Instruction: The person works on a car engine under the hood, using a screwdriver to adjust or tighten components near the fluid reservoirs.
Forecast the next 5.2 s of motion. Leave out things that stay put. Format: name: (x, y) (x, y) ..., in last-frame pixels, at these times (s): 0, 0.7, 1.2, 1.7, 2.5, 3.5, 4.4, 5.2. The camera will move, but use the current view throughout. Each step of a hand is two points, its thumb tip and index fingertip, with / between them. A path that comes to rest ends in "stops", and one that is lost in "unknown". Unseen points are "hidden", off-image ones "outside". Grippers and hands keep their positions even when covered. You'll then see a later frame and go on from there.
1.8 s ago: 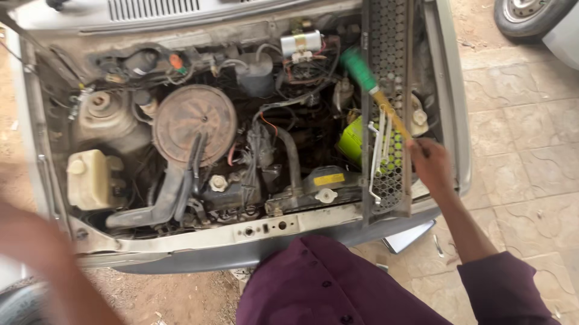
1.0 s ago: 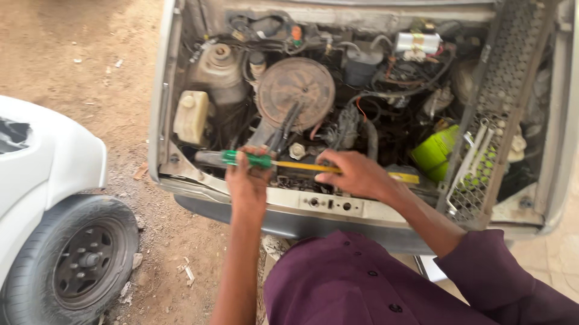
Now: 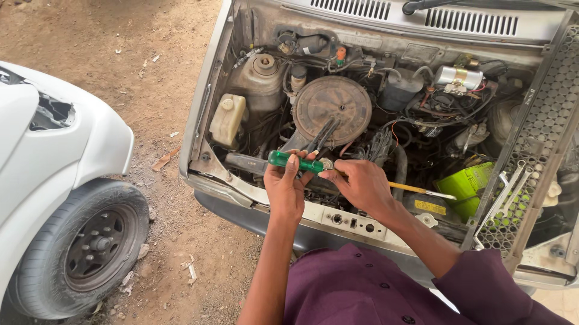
long screwdriver with green handle and yellow shaft: (348, 176) (353, 172) (379, 158) (378, 145) (369, 148) (378, 149) (377, 144) (380, 135)
left hand: (293, 156)/(294, 153) (267, 143)/(270, 145) (244, 165)/(257, 160) (269, 167)/(281, 158) (263, 173)/(274, 166) (272, 171)/(281, 168) (277, 175)/(271, 177) (267, 166)/(266, 165)
right hand: (321, 176)/(347, 182) (333, 172)/(345, 168) (389, 131)/(381, 141) (478, 110)/(459, 111) (472, 122)/(454, 115) (476, 124)/(459, 118) (469, 116)/(455, 113) (461, 115)/(445, 107)

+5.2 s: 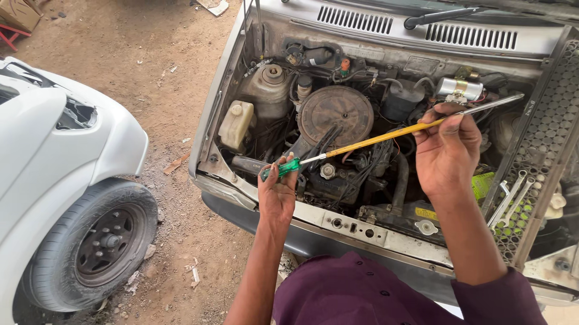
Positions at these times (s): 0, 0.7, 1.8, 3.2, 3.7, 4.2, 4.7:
long screwdriver with green handle and yellow shaft: (380, 138) (383, 140) (372, 145) (374, 147) (369, 148) (367, 153) (355, 162)
left hand: (272, 166)/(271, 166) (273, 165)/(271, 163) (267, 160)/(257, 154) (275, 162)/(258, 152) (280, 163)/(262, 154) (282, 169)/(265, 160) (273, 175)/(269, 177)
right hand: (454, 119)/(441, 112) (461, 124)/(444, 119) (451, 125)/(431, 124) (437, 135)/(429, 137) (428, 135)/(420, 138) (421, 138)/(411, 141) (415, 142)/(393, 149)

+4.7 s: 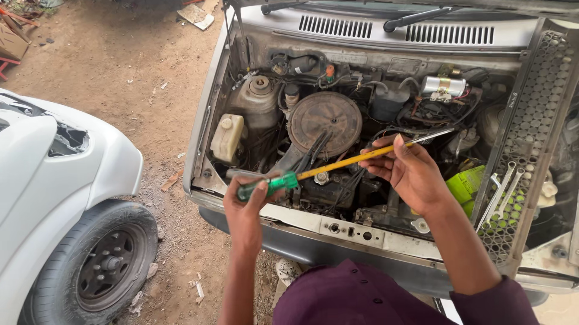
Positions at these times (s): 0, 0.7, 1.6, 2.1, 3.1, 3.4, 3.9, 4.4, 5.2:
long screwdriver with green handle and yellow shaft: (342, 163) (313, 182) (262, 200) (239, 206) (171, 173) (187, 140) (216, 145) (218, 150) (221, 152)
left hand: (263, 183)/(259, 185) (253, 194)/(249, 200) (221, 239)/(216, 241) (198, 240)/(197, 242) (132, 178)/(123, 176) (152, 148)/(143, 141) (170, 150)/(161, 137) (165, 152)/(158, 140) (167, 157)/(161, 144)
right hand: (399, 139)/(378, 147) (367, 159)/(354, 169) (298, 162)/(294, 174) (273, 162)/(269, 174) (210, 166)/(207, 163) (215, 157)/(209, 157) (236, 166)/(237, 165) (240, 167)/(240, 166) (245, 169)/(242, 164)

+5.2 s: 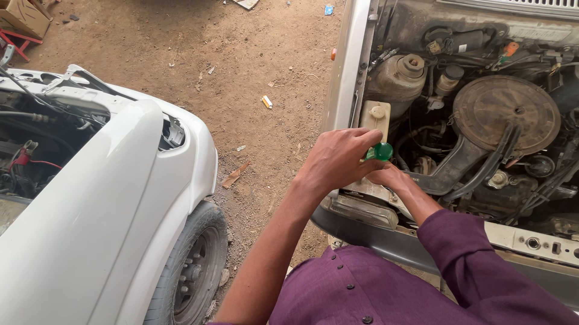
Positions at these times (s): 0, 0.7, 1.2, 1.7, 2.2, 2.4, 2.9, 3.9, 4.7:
long screwdriver with green handle and yellow shaft: (380, 153) (380, 154) (380, 155) (380, 153) (366, 159) (376, 158) (372, 160) hidden hidden
left hand: (385, 166)/(370, 148) (386, 169)/(372, 150) (385, 166)/(373, 149) (384, 168)/(393, 145) (376, 159)/(367, 148) (392, 157)/(376, 144) (375, 174)/(382, 154) (385, 173)/(389, 150) (380, 151)/(373, 151)
right hand: (365, 171)/(356, 165) (358, 168)/(353, 161) (363, 170)/(356, 166) (356, 169)/(354, 162) (356, 171)/(355, 159) (362, 170)/(365, 155) (362, 168)/(362, 162) (354, 170)/(351, 164) (339, 174)/(340, 171)

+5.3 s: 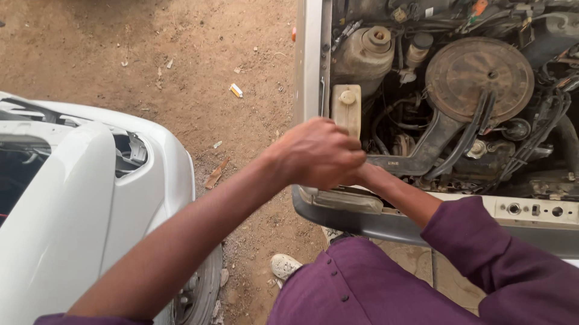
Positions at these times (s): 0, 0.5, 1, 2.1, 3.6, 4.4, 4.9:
long screwdriver with green handle and yellow shaft: hidden hidden hidden hidden (327, 174) (305, 202) (322, 200)
left hand: (351, 169)/(347, 161) (372, 177)/(367, 177) (349, 165)/(357, 160) (373, 164)/(363, 181) (368, 218)/(348, 221) (254, 238)/(274, 239) (290, 218)/(284, 197)
right hand: (306, 172)/(301, 158) (323, 169)/(312, 169) (313, 163)/(305, 166) (316, 179)/(316, 175) (299, 209)/(303, 205) (269, 256)/(271, 247) (303, 200)/(320, 205)

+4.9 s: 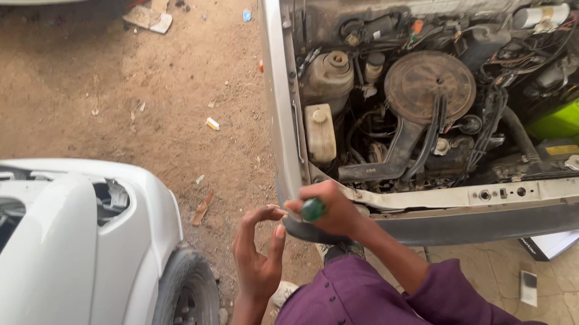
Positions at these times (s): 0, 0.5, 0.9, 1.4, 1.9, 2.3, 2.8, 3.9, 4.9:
long screwdriver with green handle and yellow shaft: (310, 209) (359, 64) (305, 39) (304, 43) (306, 41) (306, 43) (301, 40) (312, 48) (311, 56)
left hand: (281, 228)/(273, 210) (295, 138)/(299, 118) (297, 78)/(302, 69) (301, 79)/(299, 75) (303, 79)/(300, 76) (303, 81)/(299, 78) (302, 80)/(297, 76) (305, 81)/(301, 79) (302, 87)/(303, 85)
right hand: (292, 212)/(309, 214) (355, 26)/(368, 50) (284, 12)/(294, 26) (282, 14)/(294, 21) (286, 15)/(299, 24) (287, 21)/(298, 26) (286, 8)/(301, 2) (302, 1)/(311, 20) (295, 19)/(304, 35)

